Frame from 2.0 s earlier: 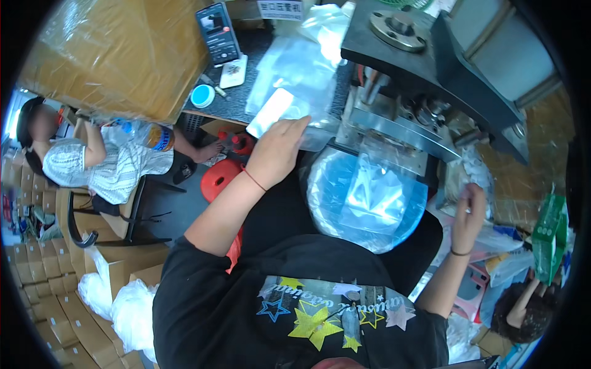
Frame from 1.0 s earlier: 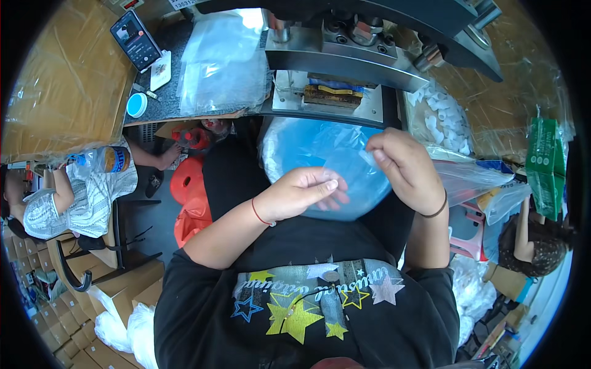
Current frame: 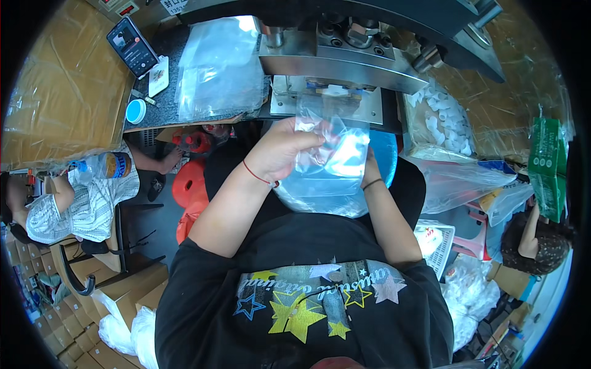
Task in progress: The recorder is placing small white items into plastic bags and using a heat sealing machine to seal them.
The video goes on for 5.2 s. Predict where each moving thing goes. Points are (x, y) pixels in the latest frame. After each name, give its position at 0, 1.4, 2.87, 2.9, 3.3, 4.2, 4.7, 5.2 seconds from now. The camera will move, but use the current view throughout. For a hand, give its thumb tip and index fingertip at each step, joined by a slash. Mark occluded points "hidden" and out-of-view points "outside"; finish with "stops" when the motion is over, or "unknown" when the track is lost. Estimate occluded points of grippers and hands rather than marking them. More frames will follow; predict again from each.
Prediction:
clear plastic pouch: hidden hidden hidden hidden (218, 88) (329, 156) (353, 180) (330, 147)
white plastic spout: hidden hidden hidden hidden hidden (435, 123) (373, 151) (335, 94)
bunch of sealed pouches: (323, 198) (473, 216) hidden hidden hidden hidden hidden hidden
large translucent plastic bag: (452, 184) (452, 184) (454, 193) (438, 178) (455, 190) (468, 179) stops
left hand: (322, 141)/(331, 131) (327, 194)/(332, 170) (419, 225)/(432, 204) (414, 222)/(429, 200) (242, 123)/(234, 93) (316, 170)/(316, 171) (341, 183)/(348, 190) (325, 146)/(335, 140)
right hand: (348, 152)/(353, 146) (475, 225)/(477, 219) (414, 186)/(421, 184) (415, 186)/(423, 183) (453, 218)/(456, 221) (435, 121)/(439, 113) (378, 150)/(373, 143) (430, 119)/(433, 112)

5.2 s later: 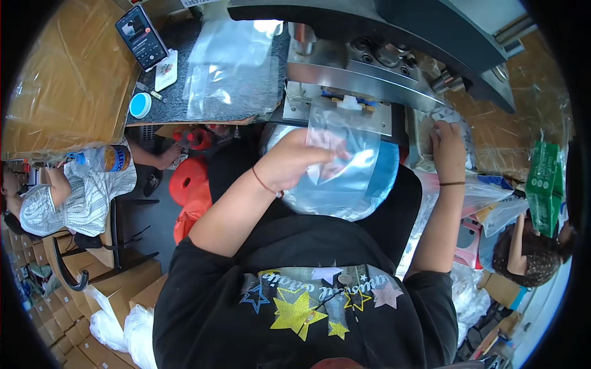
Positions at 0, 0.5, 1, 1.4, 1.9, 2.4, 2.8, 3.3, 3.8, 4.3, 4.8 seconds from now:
clear plastic pouch: (231, 92) (239, 97) (348, 176) (367, 191) (365, 201) (337, 154) (337, 154) hidden hidden hidden hidden
clear plastic pouch: hidden hidden (228, 81) (228, 81) (228, 81) (228, 81) (260, 111) (358, 181) (361, 203) (341, 155) (349, 159)
white plastic spout: hidden (453, 136) (359, 141) (381, 150) (388, 167) hidden hidden hidden hidden hidden hidden
white plastic spout: hidden hidden hidden hidden hidden hidden (448, 133) (378, 160) (386, 169) hidden hidden
left hand: (336, 155)/(346, 148) (253, 120)/(245, 92) (330, 178)/(332, 180) (351, 191)/(356, 194) (356, 201)/(361, 203) (308, 110)/(302, 107) (257, 127)/(258, 118) (348, 184)/(350, 190) (361, 198)/(367, 204) (331, 135)/(336, 125) outside
right hand: (435, 133)/(438, 126) (446, 139)/(450, 135) (377, 147)/(376, 139) (398, 149)/(395, 142) (396, 162)/(389, 153) (431, 131)/(433, 123) (442, 143)/(440, 135) (383, 155)/(382, 149) (398, 162)/(392, 147) (434, 135)/(438, 122) (437, 141)/(442, 130)

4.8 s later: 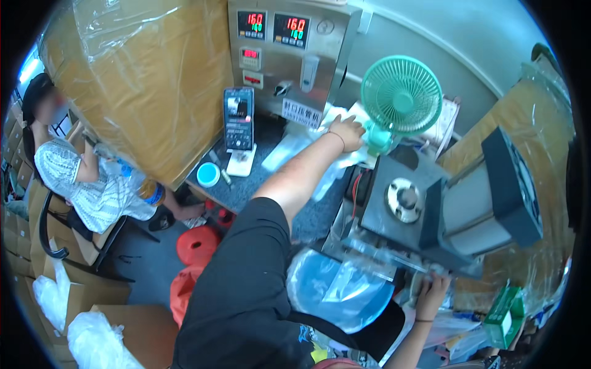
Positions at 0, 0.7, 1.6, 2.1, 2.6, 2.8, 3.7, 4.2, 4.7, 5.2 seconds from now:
clear plastic pouch: hidden hidden hidden hidden hidden (295, 222) (352, 302) (354, 317) (347, 289) (351, 284)
white plastic spout: hidden hidden hidden hidden hidden (442, 282) (386, 290) (379, 293) hidden hidden
thick stack of clear pouches: (337, 129) (315, 156) (300, 179) (304, 179) (304, 180) (309, 177) stops
left hand: (360, 140)/(360, 133) (324, 143)/(319, 129) (293, 212)/(296, 191) (271, 212)/(282, 207) (291, 227)/(291, 210) (289, 247)/(295, 238) (338, 304)/(337, 304) (343, 323)/(352, 318) (346, 274)/(345, 259) (284, 234)/(297, 201)
right hand: (427, 284)/(433, 275) (429, 278)/(433, 270) (430, 277)/(435, 269) (431, 278)/(436, 270) (432, 279)/(437, 271) (434, 284)/(440, 278) (387, 297)/(389, 290) (405, 289)/(407, 278) (428, 278)/(432, 271) (429, 279)/(431, 274)

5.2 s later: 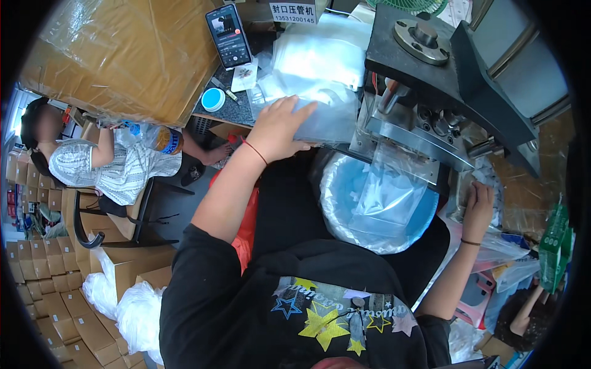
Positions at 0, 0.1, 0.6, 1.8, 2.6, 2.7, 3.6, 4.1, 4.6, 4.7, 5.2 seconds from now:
thick stack of clear pouches: (319, 65) (316, 69) (315, 60) (335, 53) (328, 151) (322, 153) (314, 201) (334, 196) (297, 204) (290, 203) (260, 230)
left hand: (306, 142)/(312, 103) (302, 128)/(306, 98) (283, 101)/(288, 97) (333, 57)/(328, 40) (302, 148)/(298, 120) (295, 147)/(292, 118) (245, 148)/(277, 141) (277, 166)/(290, 159) (244, 269)/(266, 202) (271, 282)/(265, 211) (250, 245)/(230, 222)
right hand: (475, 188)/(476, 183) (475, 188)/(476, 183) (479, 188)/(483, 184) (347, 248)/(347, 242) (332, 174)/(328, 163) (328, 174)/(329, 161) (329, 217)/(323, 196) (343, 210)/(337, 189) (315, 215)/(314, 188) (307, 215)/(306, 187) (316, 258)/(314, 192)

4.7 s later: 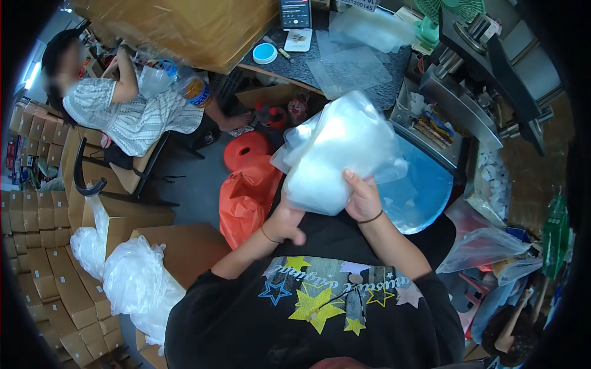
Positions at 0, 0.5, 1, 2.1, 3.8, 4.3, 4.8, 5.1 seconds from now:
thick stack of clear pouches: (339, 152) (305, 173) (307, 197) (304, 195) (315, 214) (312, 209) (293, 201) (304, 198)
left hand: (302, 236)/(301, 165) (279, 198)/(263, 171) (288, 222)/(281, 185) (290, 210)/(282, 186) (293, 226)/(293, 208) (290, 220)/(287, 202) (297, 217)/(287, 188) (295, 205)/(289, 181)
right hand: (345, 173)/(344, 150) (353, 213)/(351, 155) (342, 236)/(341, 169) (336, 220)/(326, 168) (370, 101)/(368, 100) (343, 185)/(339, 167) (310, 208)/(307, 183) (334, 195)/(327, 187)

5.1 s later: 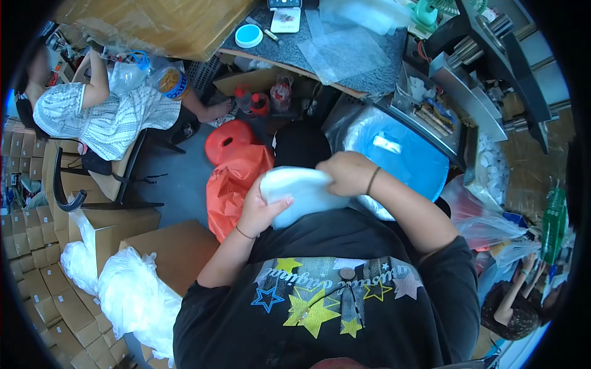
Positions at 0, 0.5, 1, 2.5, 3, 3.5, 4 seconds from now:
thick stack of clear pouches: (300, 192) (287, 195) (299, 186) (325, 193) (319, 186) (327, 184) (326, 187)
few loose clear pouches: (344, 54) (344, 54) (354, 52) (404, 25) hidden hidden hidden
small pile of clear pouches: (365, 13) (365, 13) (365, 13) (400, 16) (387, 30) (365, 26) (380, 27)
left hand: (292, 200)/(283, 175) (284, 200)/(277, 177) (278, 199)/(269, 172) (298, 207)/(299, 185) (304, 199)/(306, 181) (301, 201)/(302, 179) (299, 207)/(300, 184)
right hand: (332, 186)/(324, 178) (301, 214)/(294, 175) (347, 91)/(351, 66) (383, 7)/(392, 1) (387, 14)/(392, 6) (369, 26)/(379, 17) (388, 26)/(395, 16)

